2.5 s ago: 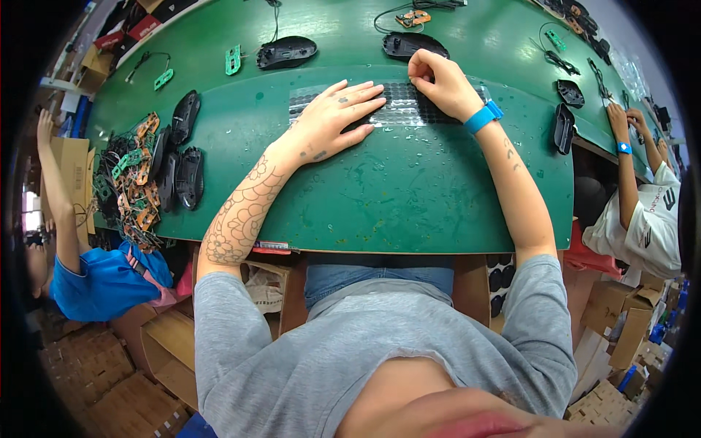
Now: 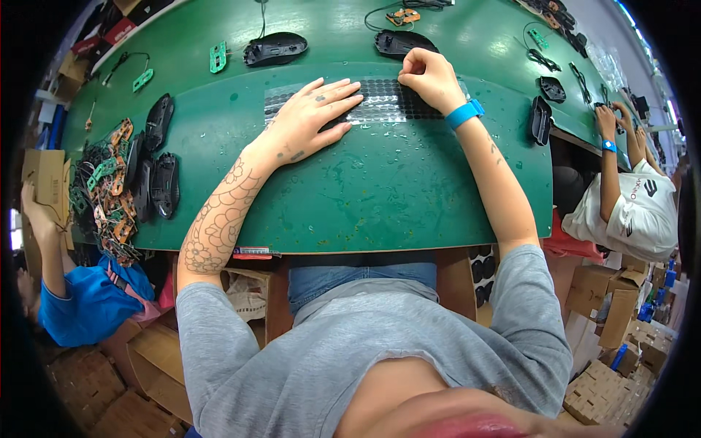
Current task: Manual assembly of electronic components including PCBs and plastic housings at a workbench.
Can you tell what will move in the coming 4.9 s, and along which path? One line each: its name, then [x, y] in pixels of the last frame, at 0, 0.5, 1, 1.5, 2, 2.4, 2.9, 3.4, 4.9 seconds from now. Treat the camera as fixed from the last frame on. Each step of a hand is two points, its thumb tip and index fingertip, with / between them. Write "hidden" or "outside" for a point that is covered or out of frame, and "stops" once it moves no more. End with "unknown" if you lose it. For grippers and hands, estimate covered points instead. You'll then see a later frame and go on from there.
mouse circuit board with cable: [142, 80] [142, 80] [142, 80] [142, 80] [142, 80] [142, 80] [142, 80] [142, 80] [177, 60]
right hand: [404, 79]/[407, 76] [411, 78]/[412, 74] [412, 83]/[414, 78] [414, 77]/[417, 75] [421, 81]/[421, 77] [425, 80]/[425, 75] [427, 79]/[431, 76] [435, 78]/[433, 75] [373, 86]/[364, 60]

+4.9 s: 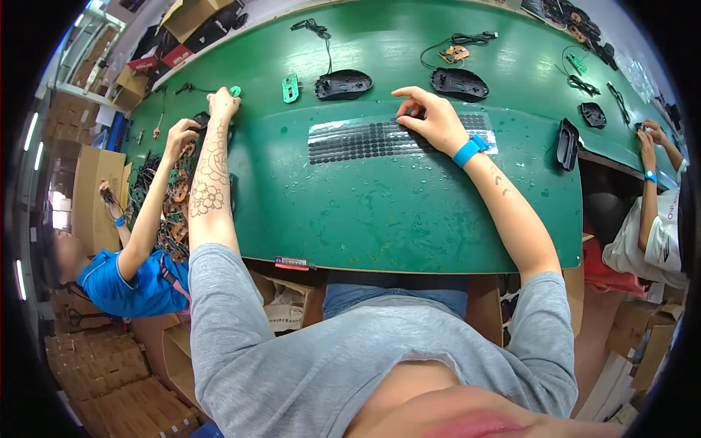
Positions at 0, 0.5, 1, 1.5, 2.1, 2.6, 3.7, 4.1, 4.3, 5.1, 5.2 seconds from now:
clear sheet of black adhesive pads: [401, 138] [401, 138] [401, 138] [401, 138] [401, 138] [401, 138] [401, 138] [369, 153] [357, 163] stops
mouse circuit board with cable: [234, 92] [206, 81] [323, 122] [351, 150] [345, 141] [357, 143] [376, 115] [380, 120] [378, 124] [371, 127] [369, 127]
left hand: [232, 101]/[227, 96] [205, 81]/[216, 64] [320, 120]/[344, 108] [357, 142]/[360, 129] [358, 139]/[351, 124] [362, 146]/[352, 129] [371, 163]/[371, 130] [359, 160]/[358, 149] [362, 142]/[359, 137] [354, 134]/[345, 138] [349, 127]/[333, 133]
right hand: [404, 122]/[394, 99] [402, 121]/[387, 98] [399, 121]/[383, 100] [399, 119]/[389, 106] [395, 123]/[401, 111] [381, 134]/[396, 124] [402, 108]/[411, 93] [403, 109]/[411, 96] [399, 115]/[407, 105] [393, 119]/[404, 109] [391, 120]/[402, 111]

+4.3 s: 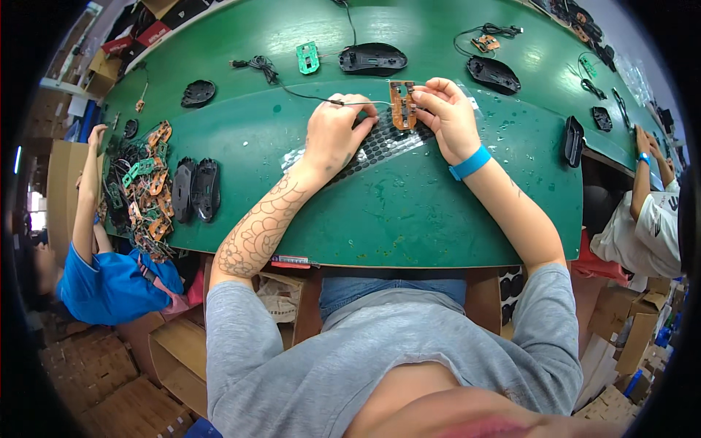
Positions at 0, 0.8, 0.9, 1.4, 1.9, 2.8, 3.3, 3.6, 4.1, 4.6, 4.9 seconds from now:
mouse circuit board with cable: [402, 105] [392, 108] [390, 107] [378, 113] [376, 113] [373, 121] [373, 119] [348, 109] [201, 53] [242, 41] [242, 41]
left hand: [373, 123]/[370, 117] [365, 114]/[355, 117] [361, 105]/[342, 111] [365, 105]/[338, 117] [368, 106]/[342, 114] [363, 110]/[333, 115] [365, 106]/[356, 103] [330, 87]/[332, 83] [215, 35]/[210, 44] [291, 34]/[285, 24] [402, 152]/[393, 104]
right hand: [417, 97]/[424, 87] [410, 100]/[421, 91] [409, 101]/[421, 93] [399, 111]/[415, 112] [397, 114]/[417, 117] [395, 115]/[417, 117] [396, 112]/[418, 113] [390, 114]/[406, 111] [378, 114]/[379, 105] [393, 107]/[392, 100] [435, 78]/[432, 72]

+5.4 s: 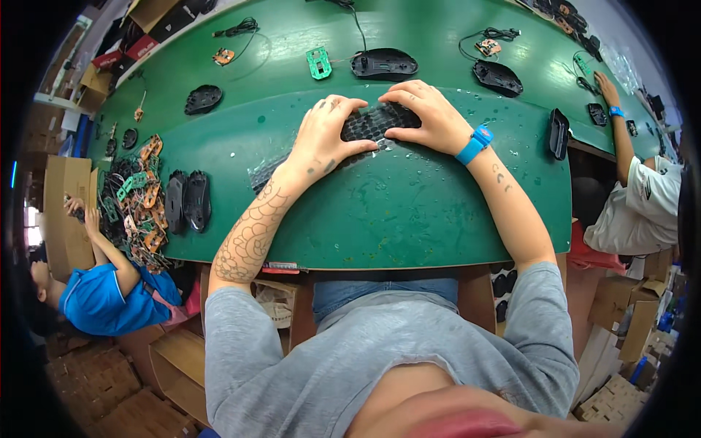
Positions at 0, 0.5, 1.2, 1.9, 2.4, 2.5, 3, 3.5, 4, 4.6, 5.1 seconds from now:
clear sheet of black adhesive pads: [356, 134] [363, 130] [357, 118] [359, 108] [360, 108] [363, 111] [367, 114] [369, 112] [360, 108] [356, 129] [340, 147]
left hand: [371, 148]/[364, 109] [364, 142]/[363, 112] [367, 122]/[367, 102] [354, 110]/[352, 99] [355, 115]/[358, 106] [357, 116]/[361, 106] [359, 118]/[362, 104] [360, 122]/[368, 104] [339, 116]/[341, 101] [350, 130]/[349, 104] [353, 127]/[354, 108]
right hand: [392, 131]/[385, 102] [392, 128]/[386, 108] [395, 119]/[390, 106] [408, 108]/[400, 97] [394, 111]/[393, 98] [390, 114]/[389, 100] [389, 118]/[382, 104] [389, 118]/[383, 106] [395, 108]/[396, 96] [410, 93]/[404, 85] [375, 123]/[361, 103]

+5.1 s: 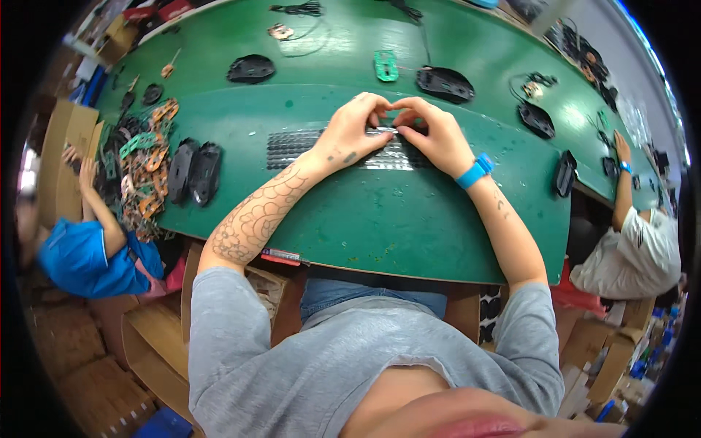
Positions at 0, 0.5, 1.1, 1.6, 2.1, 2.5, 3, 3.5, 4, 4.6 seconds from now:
mouse circuit board with cable: [168, 70] [168, 70] [168, 70] [175, 67] [213, 57] [232, 65] [161, 49] [357, 92] [360, 88] [376, 109]
left hand: [387, 132]/[393, 113] [377, 112]/[388, 101] [361, 99]/[370, 85] [204, 58]/[205, 52] [223, 59]/[215, 61] [234, 68]/[227, 72] [138, 42]/[153, 45] [363, 89]/[364, 83] [369, 91]/[367, 84] [382, 110]/[382, 99]
right hand: [410, 133]/[401, 111] [390, 131]/[386, 112] [384, 127]/[381, 116] [387, 136]/[384, 131] [387, 139]/[385, 135] [384, 131]/[382, 129] [380, 129]/[379, 127] [380, 129]/[379, 126] [384, 133]/[384, 130] [400, 107]/[414, 107]

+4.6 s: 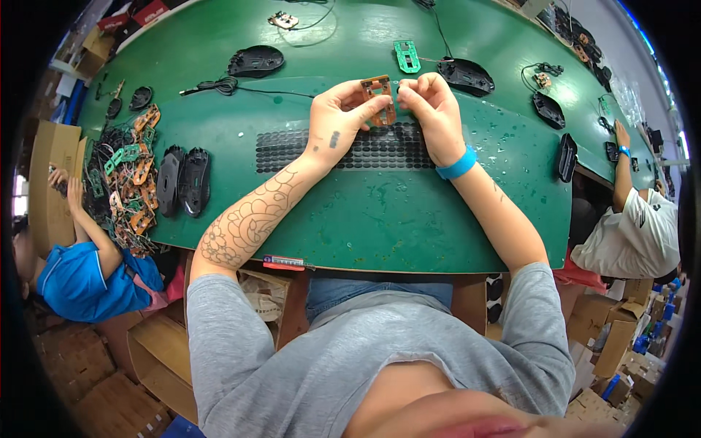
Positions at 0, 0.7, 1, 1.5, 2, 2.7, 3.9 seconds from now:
mouse circuit board with cable: [379, 101] [386, 103] [386, 104] [409, 87] [409, 88] [394, 90] [380, 98]
left hand: [382, 100]/[381, 88] [388, 110]/[385, 91] [387, 110]/[385, 91] [378, 111]/[380, 92] [372, 121]/[371, 119] [370, 95]/[348, 109] [363, 87]/[344, 104]
right hand: [401, 96]/[416, 95] [396, 97]/[416, 99] [396, 97]/[414, 98] [415, 84]/[428, 88] [415, 81]/[428, 87] [401, 89]/[419, 97] [394, 97]/[414, 107]

